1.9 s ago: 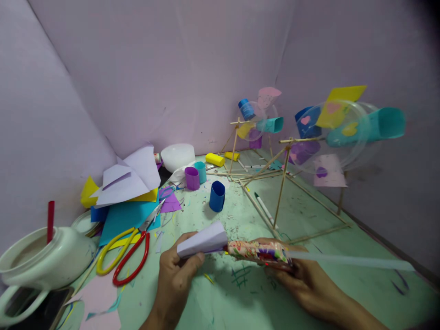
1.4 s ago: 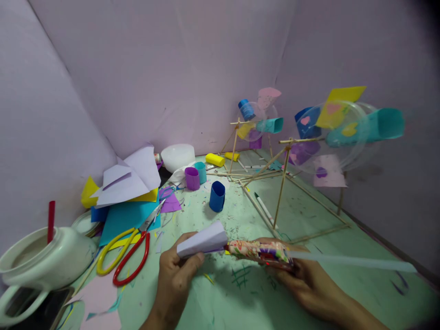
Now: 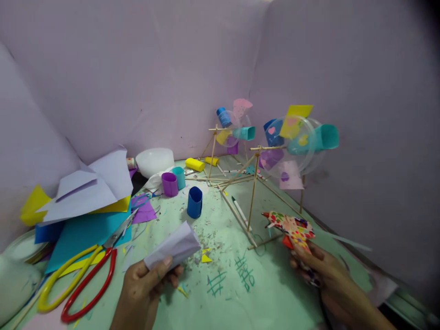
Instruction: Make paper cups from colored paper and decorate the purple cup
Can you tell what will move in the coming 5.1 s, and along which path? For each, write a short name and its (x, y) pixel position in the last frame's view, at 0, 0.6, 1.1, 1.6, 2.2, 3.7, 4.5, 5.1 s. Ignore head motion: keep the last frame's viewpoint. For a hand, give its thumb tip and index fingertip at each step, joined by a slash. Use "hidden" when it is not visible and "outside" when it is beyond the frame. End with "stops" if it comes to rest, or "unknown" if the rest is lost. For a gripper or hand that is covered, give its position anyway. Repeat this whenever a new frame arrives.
lavender paper tube: (175, 247) (174, 249) (174, 250) (178, 254) (207, 287) (182, 251) (184, 251) (180, 249)
patterned hot glue gun: (292, 228) (280, 217) (270, 209) stops
left hand: (173, 257)/(173, 264) (175, 258)/(173, 268) (176, 256)/(175, 265) (180, 256)/(172, 273) (185, 303)/(203, 261) (180, 259)/(179, 265) (182, 260)/(182, 270) (180, 259)/(180, 258)

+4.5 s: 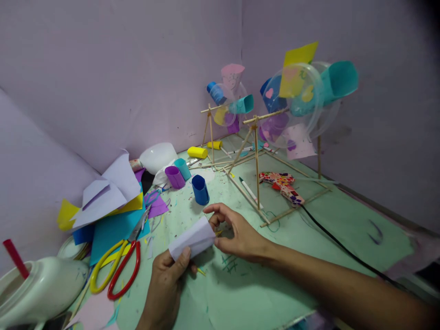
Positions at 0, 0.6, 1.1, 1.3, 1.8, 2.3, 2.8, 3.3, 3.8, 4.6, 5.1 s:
lavender paper tube: (192, 238) (188, 237) (186, 235) (186, 234) (200, 231) (217, 274) (215, 276) (214, 276) (213, 274) stops
left hand: (191, 246)/(194, 254) (188, 246)/(190, 244) (185, 244)/(187, 242) (185, 245)/(186, 239) (192, 249)/(201, 246) (187, 259)/(195, 253) (199, 264)/(201, 273) (196, 263)/(206, 269) stops
right hand: (215, 244)/(204, 214) (212, 242)/(209, 229) (216, 227)/(216, 216) (211, 243)/(207, 226) (212, 237)/(217, 229) (226, 265)/(219, 257) (212, 258)/(217, 254) (209, 259)/(215, 257) stops

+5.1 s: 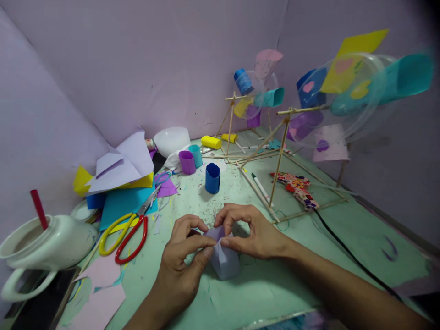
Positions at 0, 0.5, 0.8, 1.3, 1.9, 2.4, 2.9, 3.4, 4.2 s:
lavender paper tube: (223, 254) (214, 239) (210, 232) (215, 239) (214, 245) (213, 248) (212, 246) (208, 231) (213, 238)
left hand: (209, 245)/(220, 251) (200, 240)/(212, 243) (200, 239)/(211, 238) (211, 234)/(209, 237) (207, 237)/(205, 237) (205, 235)/(203, 241) (198, 227)/(200, 225) (219, 245)/(216, 223) (233, 266)/(230, 232)
right hand: (220, 243)/(228, 242) (221, 248)/(214, 204) (211, 252)/(205, 219) (213, 237)/(208, 223) (210, 250)/(214, 251) (212, 253)/(214, 254) (208, 247)/(211, 246) (215, 223)/(210, 211) (222, 245)/(226, 243)

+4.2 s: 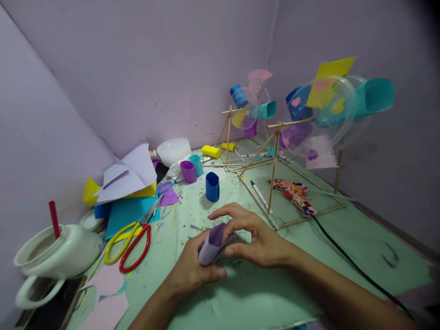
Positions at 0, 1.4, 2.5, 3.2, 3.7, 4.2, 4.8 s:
lavender paper tube: (213, 245) (213, 233) (241, 197) (244, 197) (246, 196) (237, 210) (235, 219)
folded lavender paper strip: (119, 182) (119, 182) (111, 182) (193, 228) (196, 232) (200, 232) (194, 226)
left hand: (231, 272)/(230, 239) (229, 248)/(208, 213) (128, 209)/(135, 197) (265, 273)/(250, 246) (204, 242)/(212, 236) (193, 230)/(198, 226) (218, 275)/(225, 253)
right hand: (221, 251)/(225, 249) (215, 240)/(213, 200) (237, 197)/(249, 173) unknown

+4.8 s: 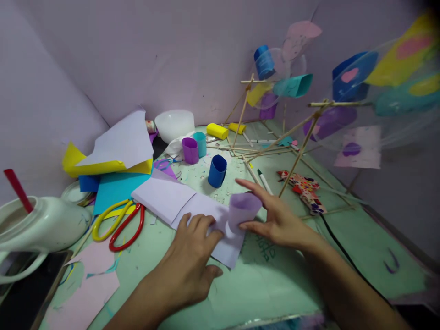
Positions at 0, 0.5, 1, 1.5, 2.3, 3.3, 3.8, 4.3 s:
lavender paper tube: (242, 211) (272, 208) (253, 232) (246, 241) (243, 232) (194, 206) (173, 195) hidden
folded lavender paper strip: (192, 211) (181, 244) (177, 241) stops
left hand: (216, 264)/(224, 242) (239, 248)/(240, 250) (234, 242)/(244, 230) (230, 241)/(240, 225) (235, 236)/(235, 221) unknown
right hand: (241, 224)/(236, 181) (273, 213)/(281, 177) (251, 244)/(255, 196) (251, 246)/(253, 199) (249, 239)/(250, 196) (293, 238)/(300, 208) (245, 257)/(236, 242) (255, 278)/(242, 268)

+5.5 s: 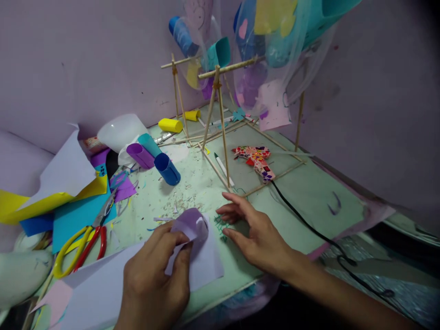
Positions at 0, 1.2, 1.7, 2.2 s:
lavender paper tube: (188, 231) (200, 229) (197, 229) (194, 230)
left hand: (183, 244)/(187, 241) (161, 243)/(171, 226) (127, 250)/(131, 260) (167, 245)/(169, 222)
right hand: (227, 228)/(222, 195) (211, 231)/(201, 208) unknown

